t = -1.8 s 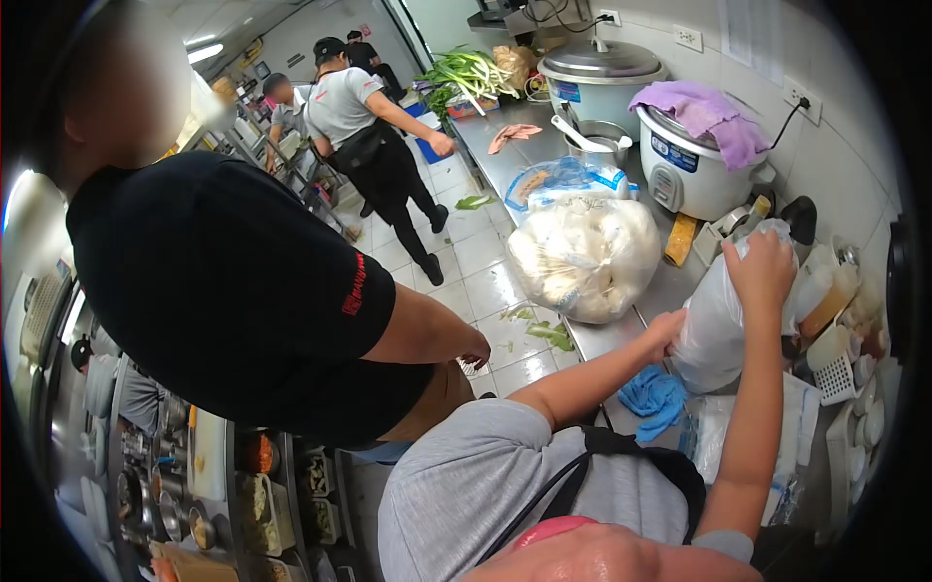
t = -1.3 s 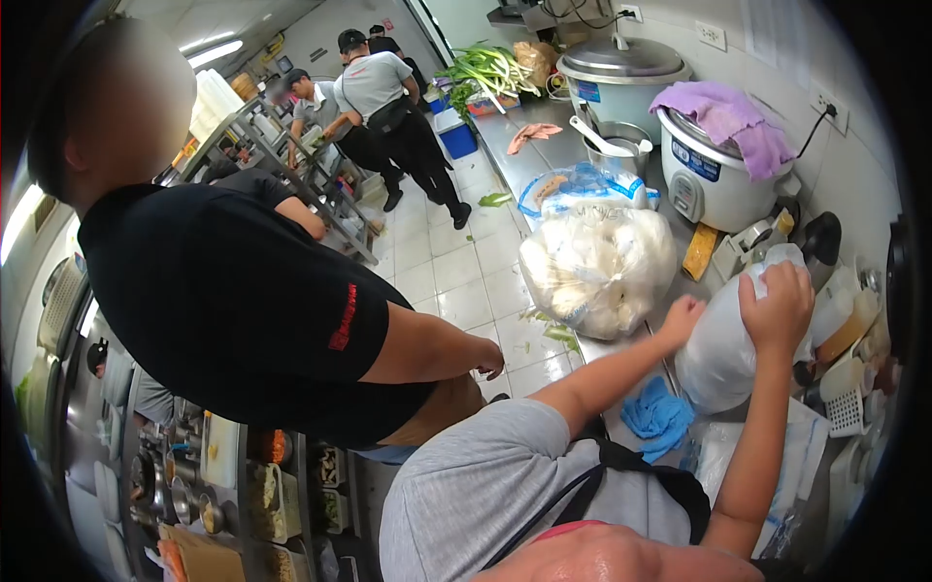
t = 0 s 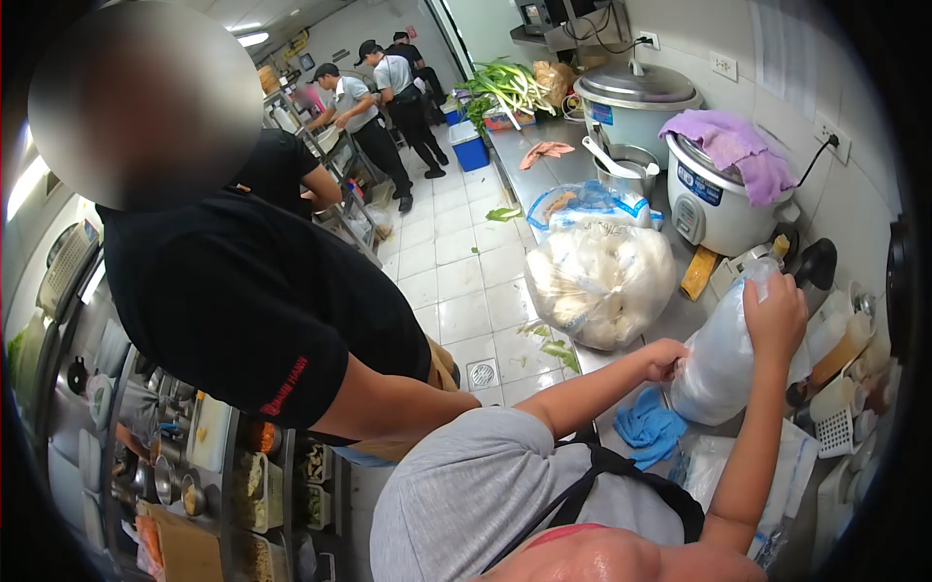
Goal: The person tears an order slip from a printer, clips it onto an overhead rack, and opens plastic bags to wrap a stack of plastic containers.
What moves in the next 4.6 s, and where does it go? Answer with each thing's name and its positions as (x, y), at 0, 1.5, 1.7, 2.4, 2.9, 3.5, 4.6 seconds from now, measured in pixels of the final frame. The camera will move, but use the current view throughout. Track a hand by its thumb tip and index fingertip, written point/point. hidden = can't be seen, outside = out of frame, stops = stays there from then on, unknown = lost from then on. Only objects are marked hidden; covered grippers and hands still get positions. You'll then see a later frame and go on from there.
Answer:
plastic-wrapped stack of containers: (724, 349) (730, 353) (731, 356) (743, 338) stops
blue cloth: (650, 426) (650, 426) (650, 426) (650, 426) (677, 425) (648, 424) (648, 424)
flat pack of plastic bags: (721, 470) (721, 470) (721, 470) (721, 470) (721, 470) (742, 487) (733, 484)
left hand: (691, 351)/(687, 356) (701, 333)/(705, 348) (690, 338)/(696, 350) (691, 318)/(697, 325) (652, 433)/(663, 424) (667, 492)/(707, 474) (644, 488)/(680, 468)
right hand: (756, 284)/(772, 287) (757, 305)/(772, 308) (765, 313)/(774, 308) (738, 387)/(776, 377) (652, 446)/(659, 440) (685, 493)/(712, 482) (674, 491)/(684, 481)

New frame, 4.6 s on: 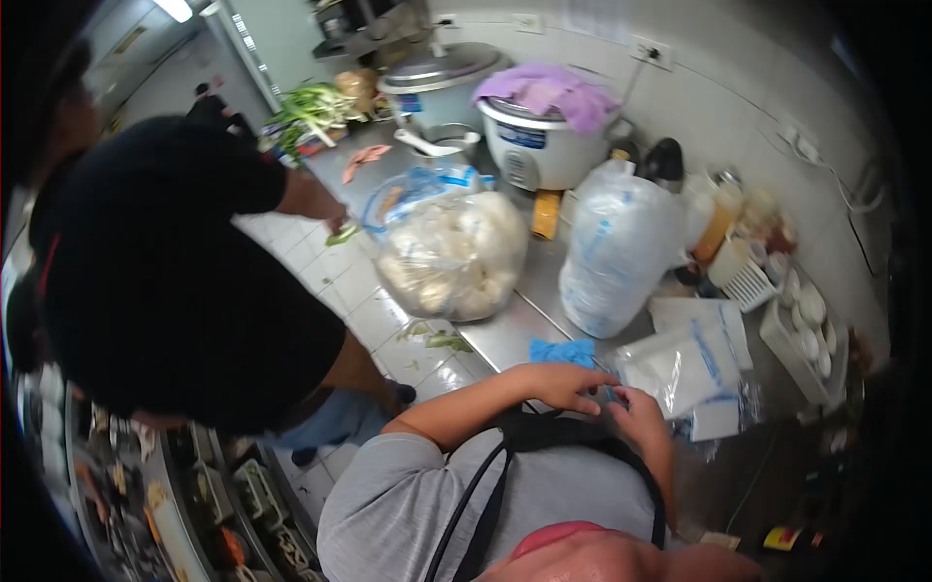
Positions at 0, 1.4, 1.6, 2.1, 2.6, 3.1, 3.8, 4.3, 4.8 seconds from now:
blue cloth: (564, 354) (564, 354) (564, 354) (564, 354) (564, 354) (564, 354) (551, 358) (540, 348) (561, 333)
single clear plastic bag: hidden (633, 351) (625, 350) (525, 324) (509, 329) (529, 358) (451, 343) (420, 353) (582, 337)
flat pack of plastic bags: (674, 370) (690, 347) (679, 358) stops
left hand: (592, 414)/(614, 381) (610, 388)/(616, 379) (582, 396)/(586, 386) (502, 304)/(510, 307) (492, 331)/(503, 327) (514, 374)/(520, 372) (440, 355)/(445, 356) (406, 364)/(412, 366) (556, 360)/(560, 363)
right hand: (621, 403)/(625, 390) (602, 376)/(607, 370) (601, 373)/(601, 367) (575, 370)/(576, 353) (570, 365)/(577, 352) (577, 350)/(578, 328) (575, 365)/(575, 352) (546, 367)/(547, 346) (569, 367)/(576, 354)

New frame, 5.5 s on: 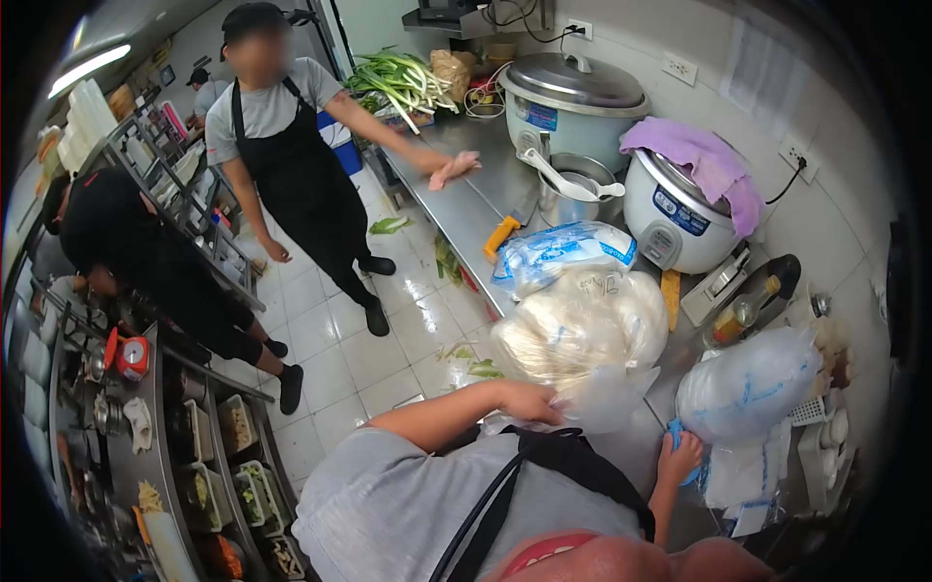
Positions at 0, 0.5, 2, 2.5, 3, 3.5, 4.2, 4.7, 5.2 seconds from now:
single clear plastic bag: (604, 399) (593, 424) (664, 465) (688, 500) (690, 518) (690, 506) (684, 492) (654, 470) (652, 430)
left hand: (563, 422)/(551, 424) (570, 438)/(559, 435) (643, 470)/(639, 468) (648, 507)/(642, 506) (655, 523)/(649, 520) (665, 528)/(662, 523) (674, 460)/(682, 459) (658, 424)/(668, 417) (634, 400)/(646, 386)
right hand: (670, 438)/(682, 436) (668, 447)/(679, 442) (664, 511)/(684, 502) (670, 507)/(675, 486) (708, 503)/(699, 490) (697, 512)/(692, 502) (718, 503)/(721, 497) (696, 493)/(712, 469) (677, 488)/(686, 468)

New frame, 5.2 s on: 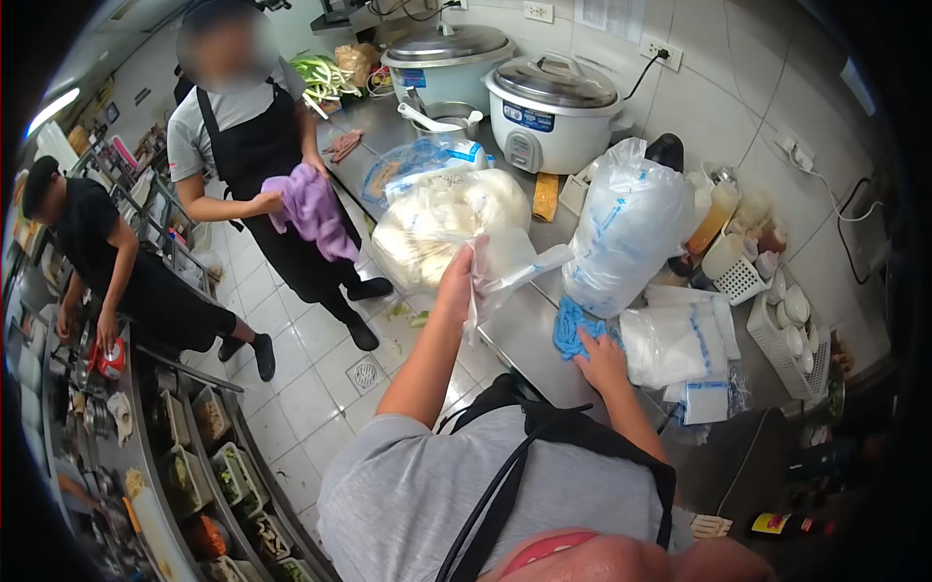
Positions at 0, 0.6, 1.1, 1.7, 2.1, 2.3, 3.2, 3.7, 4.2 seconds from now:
single clear plastic bag: (502, 276) (556, 301) (593, 298) (625, 338) (636, 300) (644, 328) (613, 149) (635, 205) (625, 219)
left hand: (467, 244)/(483, 236) (524, 255)/(550, 254) (581, 267)/(592, 273) (681, 305)/(679, 307) (656, 249)/(652, 263) (633, 326)/(633, 325) (590, 158)/(606, 163) (588, 227)/(599, 232) (579, 235)/(589, 236)
right hand: (583, 360)/(586, 337) (633, 333)/(644, 304) (648, 289)/(649, 298) (693, 298)/(698, 273) (695, 321)/(689, 316) (745, 327)/(743, 327) (669, 170)/(660, 171) (653, 245)/(641, 244) (649, 259)/(640, 263)

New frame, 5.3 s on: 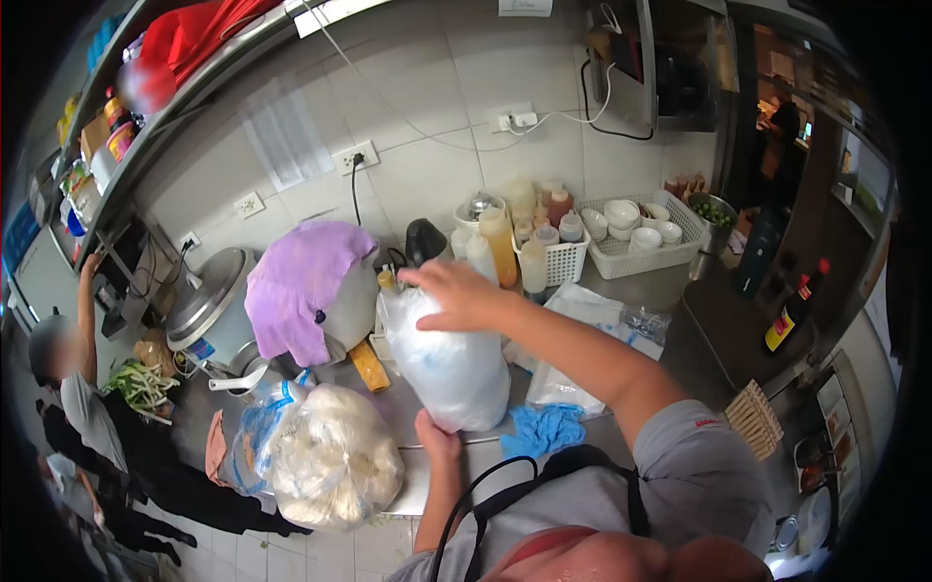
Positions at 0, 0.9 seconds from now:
right hand: (420, 324)/(410, 286) (428, 352)/(430, 322)

